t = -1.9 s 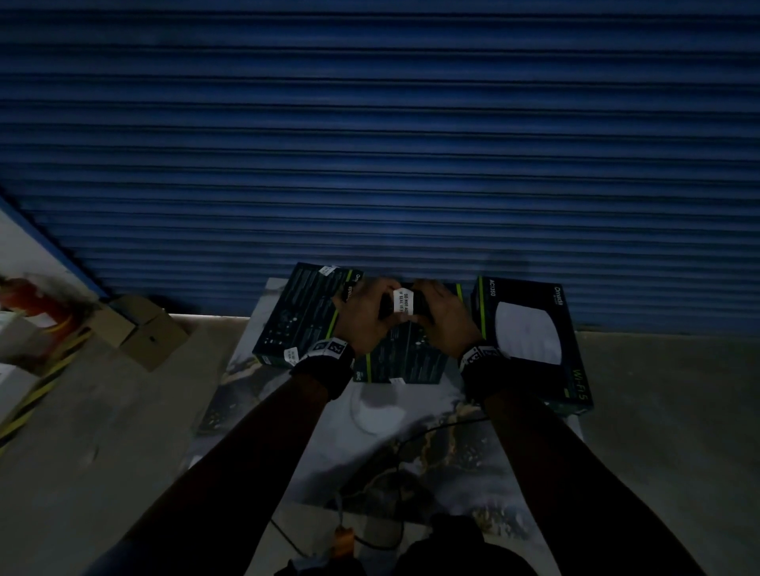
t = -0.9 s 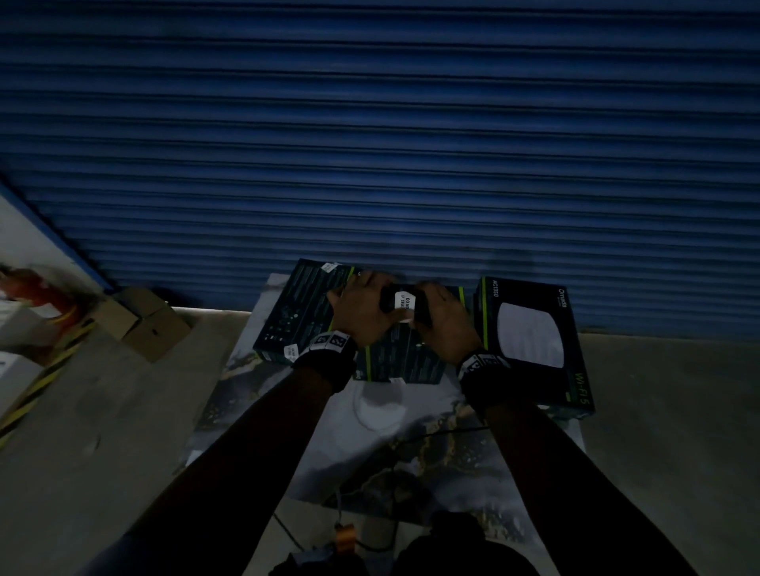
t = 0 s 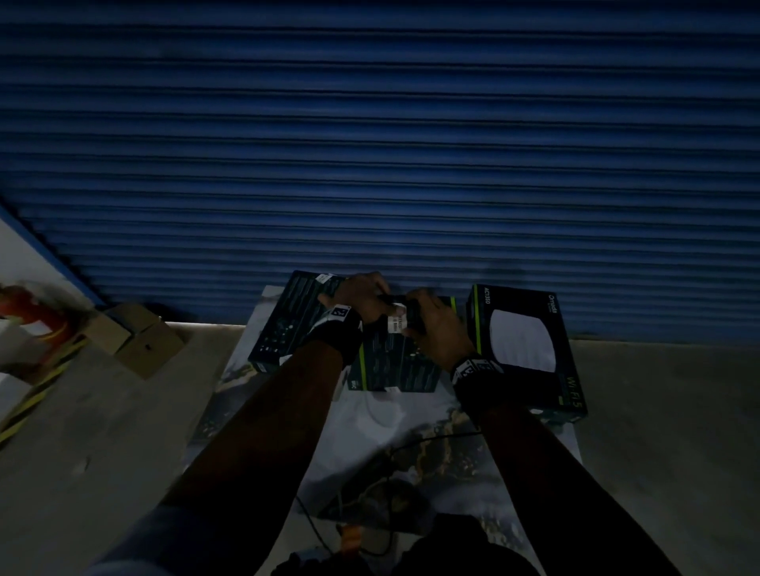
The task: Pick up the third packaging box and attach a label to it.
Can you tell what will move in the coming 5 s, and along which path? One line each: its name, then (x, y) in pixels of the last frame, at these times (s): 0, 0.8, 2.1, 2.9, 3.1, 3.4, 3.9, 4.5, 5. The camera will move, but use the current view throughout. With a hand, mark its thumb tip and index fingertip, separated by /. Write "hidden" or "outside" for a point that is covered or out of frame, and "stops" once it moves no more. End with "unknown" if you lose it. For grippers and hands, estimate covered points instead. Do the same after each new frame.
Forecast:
dark green Omada box with lime stripe: (397, 343) (400, 341) (398, 341) (397, 341) (397, 343) (398, 343) (397, 345) (397, 346) (413, 333)
small white printed label: (397, 318) (397, 323) (398, 323) (397, 325) (398, 329) (397, 330) (397, 333) (397, 334) (452, 306)
left hand: (406, 307)/(389, 300) (387, 306)/(387, 298) (388, 308)/(384, 305) (398, 308)/(384, 302) (397, 325)/(387, 302) (406, 325)/(390, 306) (403, 308)/(388, 312) (383, 315)/(384, 313) (352, 343)/(314, 314)
right hand: (404, 331)/(407, 301) (405, 308)/(406, 296) (413, 306)/(408, 300) (409, 308)/(408, 300) (403, 325)/(406, 300) (412, 315)/(407, 299) (426, 314)/(410, 305) (392, 358)/(395, 313) (440, 322)/(451, 295)

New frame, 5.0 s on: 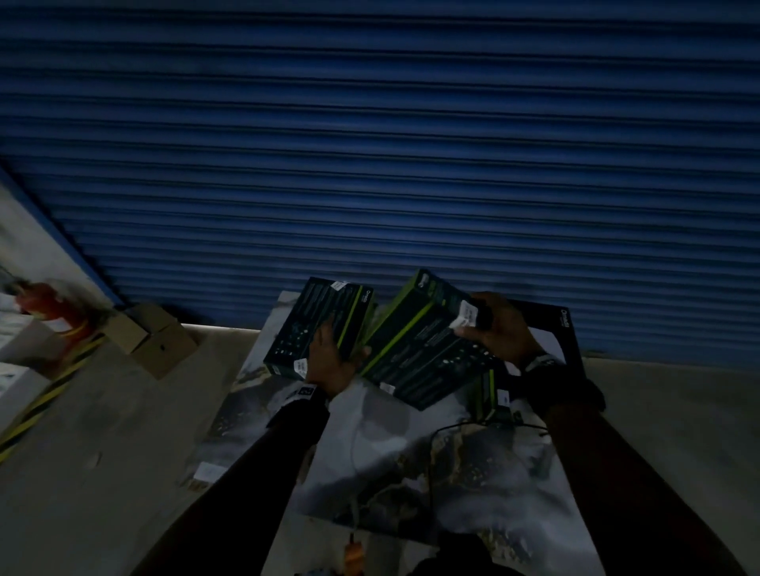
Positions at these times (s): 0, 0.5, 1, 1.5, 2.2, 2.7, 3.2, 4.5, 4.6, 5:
dark green Omada box with lime stripe: (427, 340) (423, 342) (418, 319) (411, 335) (408, 365) (409, 339) (420, 338) (392, 355) stops
small white printed label: (465, 315) (498, 333) (499, 322) hidden hidden hidden (380, 296) (389, 326) stops
left hand: (367, 348)/(331, 319) (376, 337)/(374, 330) (359, 302)/(354, 283) (364, 299)/(358, 267) (350, 337)/(338, 320) (373, 310)/(364, 281) (417, 325)/(420, 286) (384, 323)/(383, 309) stops
right hand: (454, 330)/(465, 305) (496, 339)/(501, 322) (489, 314)/(491, 318) (461, 354)/(457, 356) (444, 356)/(486, 374) (457, 345)/(470, 374) (429, 311)/(442, 291) (406, 340)/(400, 311) (405, 343)/(395, 313) (394, 332)/(391, 322)

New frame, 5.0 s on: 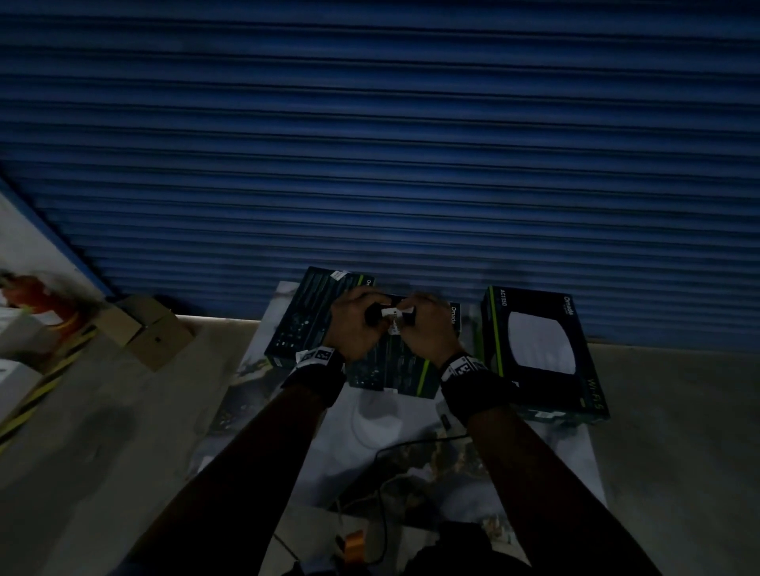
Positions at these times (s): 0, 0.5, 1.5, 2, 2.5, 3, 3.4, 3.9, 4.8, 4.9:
right hand: (401, 323)/(397, 313) (407, 317)/(401, 323) (410, 330)/(395, 304) (414, 334)/(397, 311) (414, 331)/(399, 309) (415, 330)/(402, 309) (415, 331)/(405, 310) (416, 336)/(402, 310) (409, 311)/(401, 313) (408, 312)/(400, 312)

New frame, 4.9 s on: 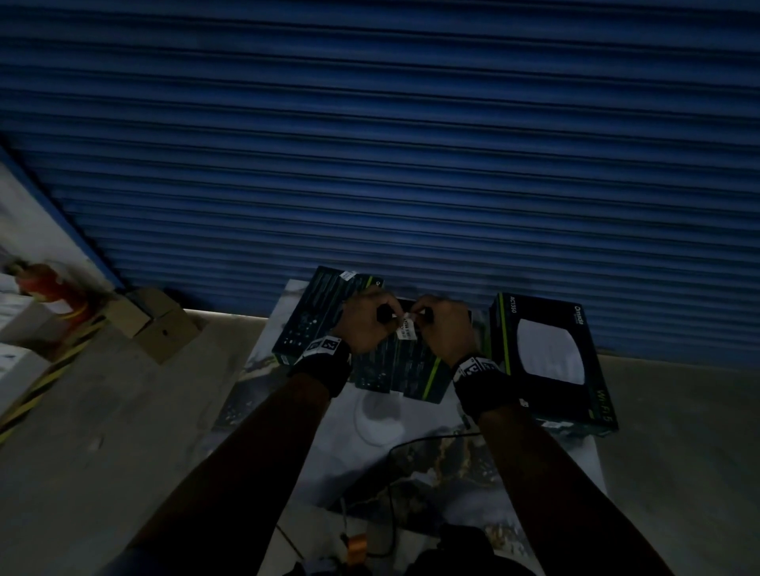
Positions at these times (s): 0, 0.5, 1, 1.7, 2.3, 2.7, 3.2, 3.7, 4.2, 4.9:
right hand: (420, 315)/(413, 315) (419, 314)/(412, 316) (425, 332)/(417, 316) (417, 331)/(415, 316) (419, 318)/(416, 316) (415, 320)/(412, 320) (412, 336)/(411, 314) (409, 316)/(408, 315) (420, 334)/(411, 312) (409, 322)/(409, 316)

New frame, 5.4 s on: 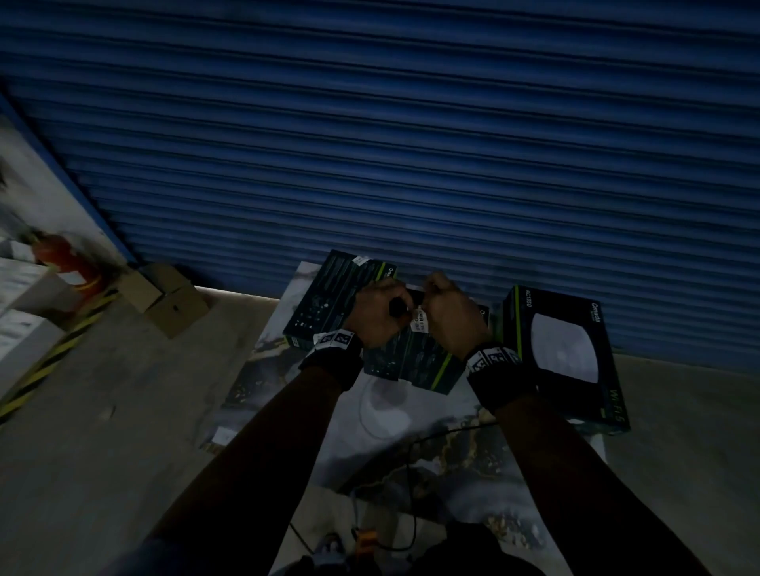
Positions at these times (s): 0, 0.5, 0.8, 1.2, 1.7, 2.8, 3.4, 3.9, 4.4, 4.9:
small white printed label: (419, 321) (420, 322) (419, 322) (420, 322) (419, 320) (419, 329) (414, 327) (423, 312) (428, 301) (425, 314)
left hand: (413, 314)/(411, 310) (411, 316)/(410, 309) (413, 313)/(414, 300) (416, 312)/(416, 307) (420, 307)/(419, 306) (416, 327)/(409, 327) (415, 321)/(408, 320) (419, 310)/(426, 285) (427, 303)/(419, 307) (418, 320)/(414, 310)
right hand: (433, 317)/(426, 302) (435, 307)/(429, 307) (434, 310)/(430, 311) (431, 305)/(427, 310) (425, 325)/(426, 304) (434, 336)/(429, 310) (439, 334)/(429, 308) (427, 323)/(432, 322) (436, 302)/(431, 302) (432, 306)/(433, 308)

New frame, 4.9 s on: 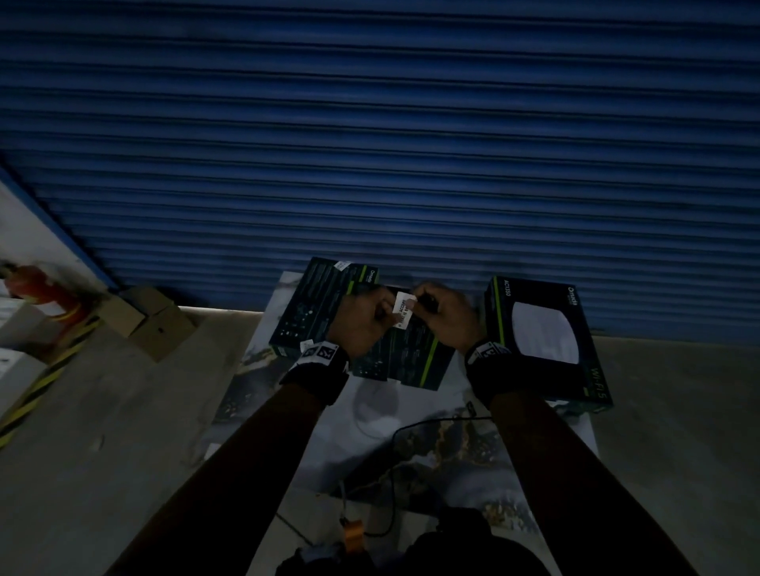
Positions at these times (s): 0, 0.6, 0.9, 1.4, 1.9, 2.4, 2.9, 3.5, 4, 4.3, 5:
left hand: (397, 316)/(393, 307) (398, 322)/(397, 305) (398, 331)/(396, 295) (400, 334)/(396, 302) (398, 331)/(392, 300) (408, 319)/(394, 296) (412, 326)/(391, 293) (412, 323)/(387, 286) (404, 320)/(387, 284) (407, 308)/(399, 285) (405, 291)/(396, 293)
right hand: (410, 302)/(412, 304) (409, 301)/(412, 306) (408, 306)/(408, 310) (409, 307)/(412, 310) (410, 304)/(413, 305) (410, 304)/(412, 306) (410, 303)/(412, 307) (410, 304)/(413, 306) (409, 303)/(413, 306) (410, 303)/(414, 304) (433, 296)/(423, 289)

